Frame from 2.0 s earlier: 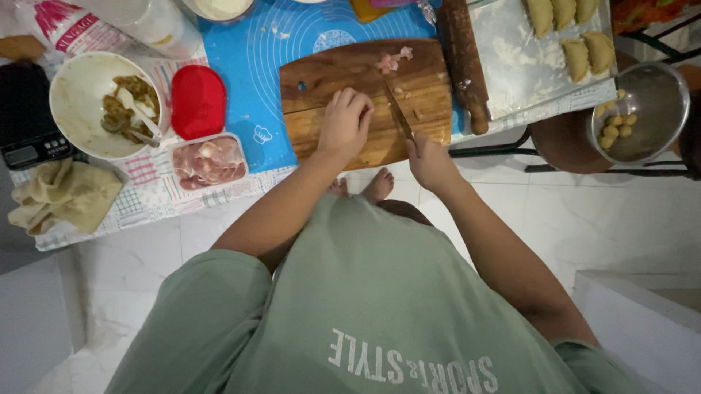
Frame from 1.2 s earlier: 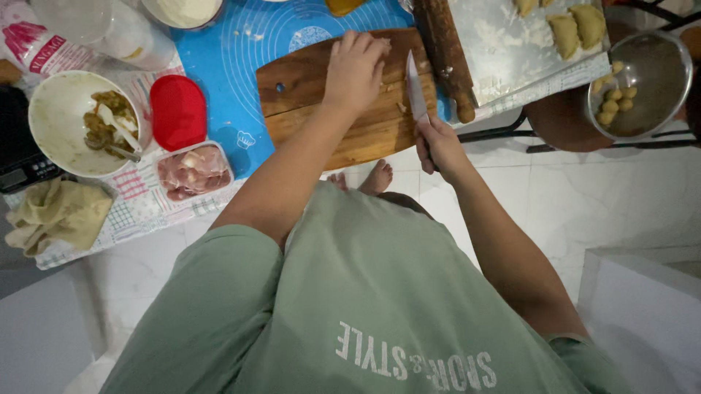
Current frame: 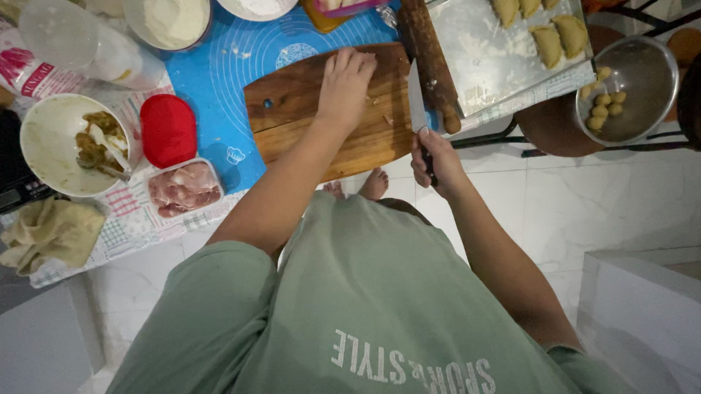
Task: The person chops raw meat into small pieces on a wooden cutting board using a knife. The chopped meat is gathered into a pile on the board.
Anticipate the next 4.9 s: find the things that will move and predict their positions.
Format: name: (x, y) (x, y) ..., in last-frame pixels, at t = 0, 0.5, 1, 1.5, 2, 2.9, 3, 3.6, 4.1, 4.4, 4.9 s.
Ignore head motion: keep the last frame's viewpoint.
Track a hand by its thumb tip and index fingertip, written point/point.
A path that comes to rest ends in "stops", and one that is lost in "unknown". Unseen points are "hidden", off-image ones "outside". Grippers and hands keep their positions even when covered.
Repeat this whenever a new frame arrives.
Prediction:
kitchen knife with black handle: (418, 118) (418, 124) (424, 122) (417, 128) (406, 133) (439, 102) (431, 101) (248, 174) (160, 214) (138, 203) (134, 186)
pile of chopped meat bits: (359, 70) (357, 71) (357, 71) (362, 81) (372, 75) (398, 39) stops
left hand: (361, 84)/(375, 59) (384, 115)/(384, 107) (369, 120)/(363, 102) (376, 116)/(371, 90) (381, 116)/(381, 100) (377, 79)/(385, 60) (369, 84)/(381, 63) (236, 179)/(226, 165) (213, 194)/(185, 178) (201, 193)/(174, 179) (187, 191)/(174, 186)
right hand: (425, 129)/(418, 146) (422, 137)/(419, 149) (421, 133)/(421, 151) (418, 128)/(418, 144) (422, 122)/(421, 138) (457, 103)/(454, 120) (451, 107)/(451, 121) (336, 129)/(349, 131) (276, 150)/(289, 157) (265, 141)/(278, 148) (251, 133)/(268, 128)

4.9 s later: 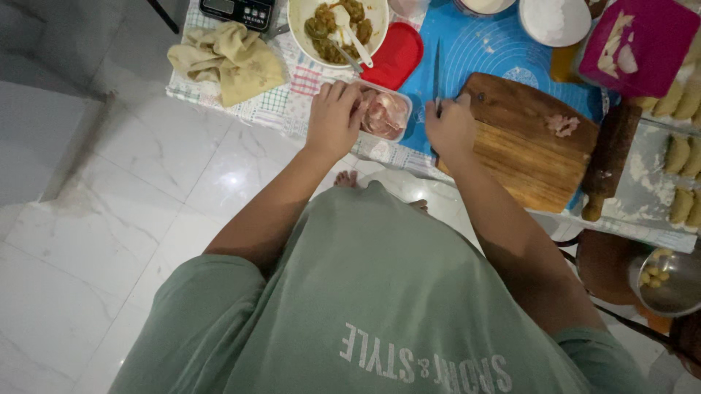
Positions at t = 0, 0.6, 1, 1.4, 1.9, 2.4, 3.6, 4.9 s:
kitchen knife with black handle: (437, 90) (411, 66) (414, 81) stops
piece of raw meat: hidden (365, 101) (374, 103) (374, 108) (366, 113) (367, 117) (371, 105) (407, 102)
left hand: (362, 107)/(360, 95) (366, 108)/(359, 98) (369, 99)/(361, 99) (364, 107)/(363, 97) (360, 108)/(358, 106) (360, 113)/(361, 108) (354, 102)/(353, 98) (397, 111)/(394, 106)
right hand: (429, 105)/(439, 112) (408, 101)/(422, 89) (385, 115)/(389, 98) (391, 108)/(397, 98) (380, 122)/(377, 105) (374, 125)/(377, 106) (391, 116)/(401, 95) (419, 98)/(417, 106)

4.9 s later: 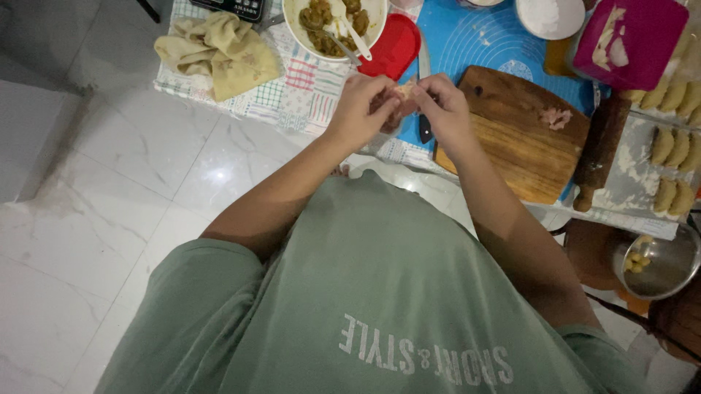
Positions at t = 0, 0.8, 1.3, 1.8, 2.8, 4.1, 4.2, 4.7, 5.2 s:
kitchen knife with black handle: (424, 72) (424, 72) (424, 72) (424, 72) (432, 95) (572, 182) (574, 178) (572, 164) (550, 143)
piece of raw meat: (404, 95) (391, 90) (398, 108) (408, 116) (386, 100) (487, 141) stops
left hand: (395, 104)/(391, 99) (385, 83)/(378, 84) (389, 115)/(388, 79) (404, 125)/(395, 102) (389, 94)/(378, 109) (467, 148)/(463, 129) (472, 146)/(467, 128) (472, 136)/(465, 130) (470, 139)/(460, 135)
right hand: (417, 91)/(415, 99) (395, 115)/(399, 119) (408, 117)/(410, 119) (415, 122)/(414, 125) (423, 121)/(440, 110) (486, 194)/(491, 198) (480, 193)/(484, 193) (461, 186)/(475, 182) (464, 164)/(468, 169)

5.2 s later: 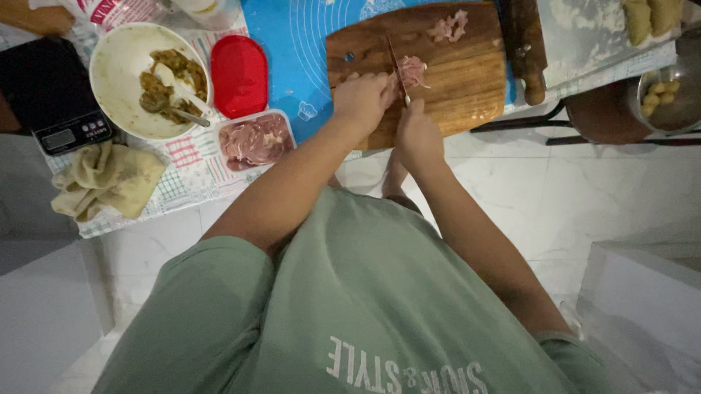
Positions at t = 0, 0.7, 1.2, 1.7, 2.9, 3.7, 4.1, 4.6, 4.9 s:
kitchen knife with black handle: (402, 83) (406, 100) (399, 82) (395, 81) (404, 93) (380, 44) (337, 41) (240, 79) (291, 75)
piece of raw meat: (411, 72) (409, 73) (409, 68) (403, 63) (395, 48) (377, 57) (349, 66) (316, 96) (296, 115)
left hand: (393, 88)/(383, 90) (390, 89)/(383, 85) (393, 88)/(379, 90) (388, 93)/(380, 89) (295, 106)/(295, 100) (220, 121)/(218, 121) (214, 140)/(211, 133) (220, 143)/(219, 130) (277, 115)/(285, 114)
right hand: (404, 115)/(414, 116) (411, 128)/(418, 111) (406, 105)/(415, 103) (407, 104)/(416, 105) (413, 109)/(421, 126) (374, 76)/(386, 34) (340, 77)/(339, 67) (256, 123)/(251, 108) (293, 118)/(301, 111)

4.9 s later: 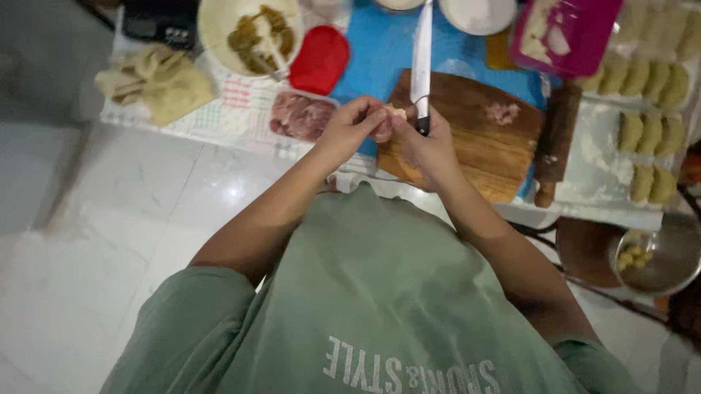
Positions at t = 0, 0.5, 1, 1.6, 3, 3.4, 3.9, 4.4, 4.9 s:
kitchen knife with black handle: (422, 85) (488, 113) (474, 143) (501, 179) (445, 164) (452, 166) (454, 157) (432, 156) (431, 122)
piece of raw meat: (391, 119) (439, 142) (449, 132) (465, 133) (444, 138) (439, 139) (428, 134) (421, 134) (414, 129)
left hand: (381, 111)/(386, 114) (441, 138)/(440, 139) (455, 138)/(451, 107) (465, 136)/(475, 122) (429, 152)/(429, 147) (425, 157)/(425, 143) (420, 152)/(426, 142) (415, 153)/(417, 144) (413, 149)/(414, 140)
right hand: (398, 119)/(405, 117) (461, 140)/(460, 144) (472, 165)/(479, 162) (497, 199)/(504, 201) (451, 187)/(456, 185) (456, 187)/(461, 178) (457, 177)/(459, 173) (438, 177)/(444, 176) (423, 139)/(433, 135)

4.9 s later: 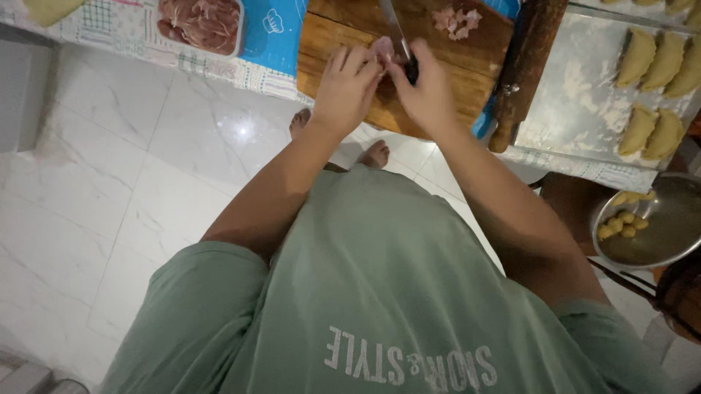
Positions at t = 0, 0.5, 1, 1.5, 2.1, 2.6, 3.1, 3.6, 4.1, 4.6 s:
kitchen knife with black handle: (401, 42) (392, 23) (393, 27) (394, 26) (409, 29) (434, 53) (426, 40) (418, 34) (435, 35) (435, 43)
piece of raw meat: (382, 50) (380, 55) (380, 60) (379, 56) (391, 62) (398, 64) (404, 66) (403, 60) (404, 63) (412, 68)
left hand: (378, 79)/(378, 67) (366, 99)/(370, 89) (371, 82)/(358, 67) (365, 74)/(362, 74) (380, 78)/(388, 59) (384, 75)/(389, 69) (402, 63)/(398, 62) (400, 57)/(392, 60) (394, 46)/(384, 41) (404, 62)/(397, 53)
right hand: (391, 66)/(403, 60) (386, 53)/(405, 35) (386, 57)/(405, 42) (387, 55)/(405, 40) (409, 51)/(416, 51) (413, 81)/(422, 75) (394, 71)/(412, 64) (402, 65)/(412, 58) (413, 65)/(421, 65) (412, 74)/(423, 68)

